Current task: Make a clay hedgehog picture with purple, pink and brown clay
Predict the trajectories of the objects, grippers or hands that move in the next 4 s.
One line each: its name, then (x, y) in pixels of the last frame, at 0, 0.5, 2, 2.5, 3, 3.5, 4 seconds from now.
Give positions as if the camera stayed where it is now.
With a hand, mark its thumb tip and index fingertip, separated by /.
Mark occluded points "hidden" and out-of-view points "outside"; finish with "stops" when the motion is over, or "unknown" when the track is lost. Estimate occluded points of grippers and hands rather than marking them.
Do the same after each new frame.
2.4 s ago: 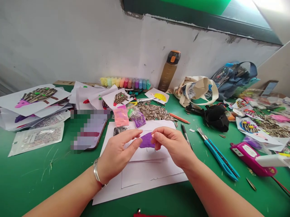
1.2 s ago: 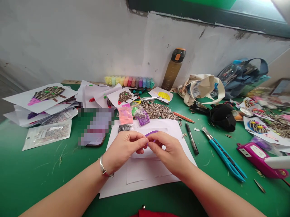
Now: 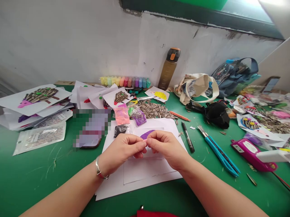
small pink clay piece: (146, 142) (145, 143) (144, 141) (135, 145) stops
left hand: (149, 143)/(148, 151) (150, 143)/(147, 150) (143, 138)/(142, 147) (131, 136)/(135, 138) (133, 141)/(136, 143) (136, 145)/(128, 155) (133, 144)/(131, 151)
right hand: (147, 141)/(148, 145) (146, 141)/(144, 142) (146, 140)/(145, 144) (139, 142)/(135, 147) (141, 140)/(140, 140) (141, 141)/(139, 144) (140, 139)/(140, 142)

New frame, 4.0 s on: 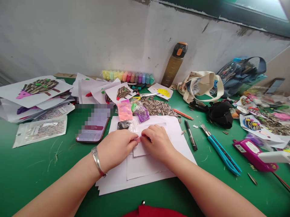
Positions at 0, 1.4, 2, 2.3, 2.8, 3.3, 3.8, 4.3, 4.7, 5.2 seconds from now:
left hand: (137, 140)/(134, 147) (137, 142)/(135, 148) (137, 145)/(137, 148) (136, 146)/(135, 150) (137, 147)/(136, 150) (135, 144)/(135, 150) stops
right hand: (143, 136)/(143, 139) (147, 141)/(141, 143) (149, 139)/(140, 139) (145, 140)/(140, 142) (148, 141)/(141, 143) (146, 144)/(138, 144) (146, 145)/(140, 146) (148, 143)/(140, 144) (153, 142)/(141, 142) (149, 145)/(139, 145)

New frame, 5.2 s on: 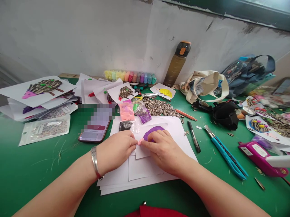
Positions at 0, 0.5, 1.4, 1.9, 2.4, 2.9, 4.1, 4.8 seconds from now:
right hand: (151, 146)/(141, 145) (149, 149)/(142, 148) (150, 148)/(143, 145) (153, 150)/(145, 146) (155, 150)/(145, 145) (155, 149)/(143, 143) (150, 153)/(140, 148) (151, 154)/(141, 147)

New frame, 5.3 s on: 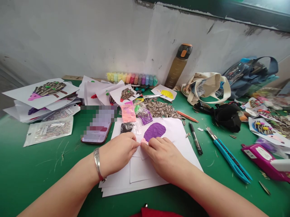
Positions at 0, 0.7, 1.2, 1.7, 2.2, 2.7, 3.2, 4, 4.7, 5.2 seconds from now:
left hand: (137, 147)/(138, 153) (137, 146)/(138, 153) (138, 145)/(141, 148) (139, 144)/(142, 147) (140, 145)/(141, 148) (139, 146)/(141, 149) (139, 145)/(141, 147) (137, 152)/(140, 152) (138, 153)/(143, 148) (139, 153)/(143, 148)
right hand: (153, 153)/(142, 143) (155, 153)/(143, 142) (154, 148)/(144, 142) (156, 151)/(145, 144) (157, 152)/(145, 144) (159, 152)/(147, 148) (157, 154)/(148, 149) stops

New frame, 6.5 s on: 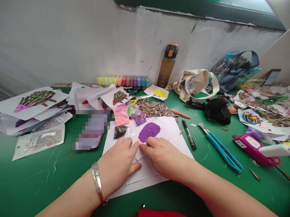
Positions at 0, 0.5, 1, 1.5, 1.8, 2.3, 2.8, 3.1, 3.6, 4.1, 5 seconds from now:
left hand: (138, 161)/(140, 149) (139, 163)/(141, 145) (138, 162)/(141, 148) (138, 161)/(140, 147) (137, 162)/(138, 152) (137, 156)/(135, 154) (136, 156)/(137, 153) (136, 157)/(140, 148) (136, 156)/(139, 150) (136, 156)/(138, 150) (135, 153)/(137, 150)
right hand: (152, 154)/(142, 148) (154, 154)/(142, 148) (153, 154)/(146, 152) (153, 154)/(146, 153) (154, 154)/(146, 153) (150, 154)/(142, 151) (153, 155)/(142, 152) (153, 155)/(141, 150) (152, 154)/(139, 146) (151, 154)/(140, 146) (166, 129)/(159, 125)

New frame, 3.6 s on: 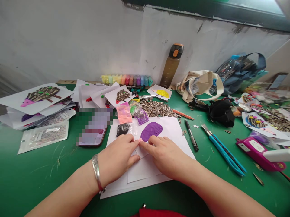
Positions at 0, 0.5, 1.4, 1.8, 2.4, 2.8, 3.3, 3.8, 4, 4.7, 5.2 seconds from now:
white backing paper sheet: (158, 153) (158, 153) (158, 153) (158, 153) (155, 159) stops
left hand: (138, 155)/(141, 148) (138, 155)/(140, 148) (137, 151)/(138, 149) (136, 150)/(138, 147) (135, 150)/(139, 143) (137, 152)/(140, 145) (137, 151)/(139, 146) (137, 150)/(136, 150) (135, 152)/(135, 151) (135, 152)/(135, 150) (135, 155)/(138, 150)
right hand: (154, 153)/(141, 144) (153, 153)/(142, 145) (169, 129)/(162, 125) (171, 127)/(166, 119) (174, 134)/(166, 125) (163, 139)/(154, 137) (152, 147)/(142, 142) (151, 148)/(140, 142) (149, 150)/(139, 144) (148, 151)/(140, 146) (150, 151)/(141, 147)

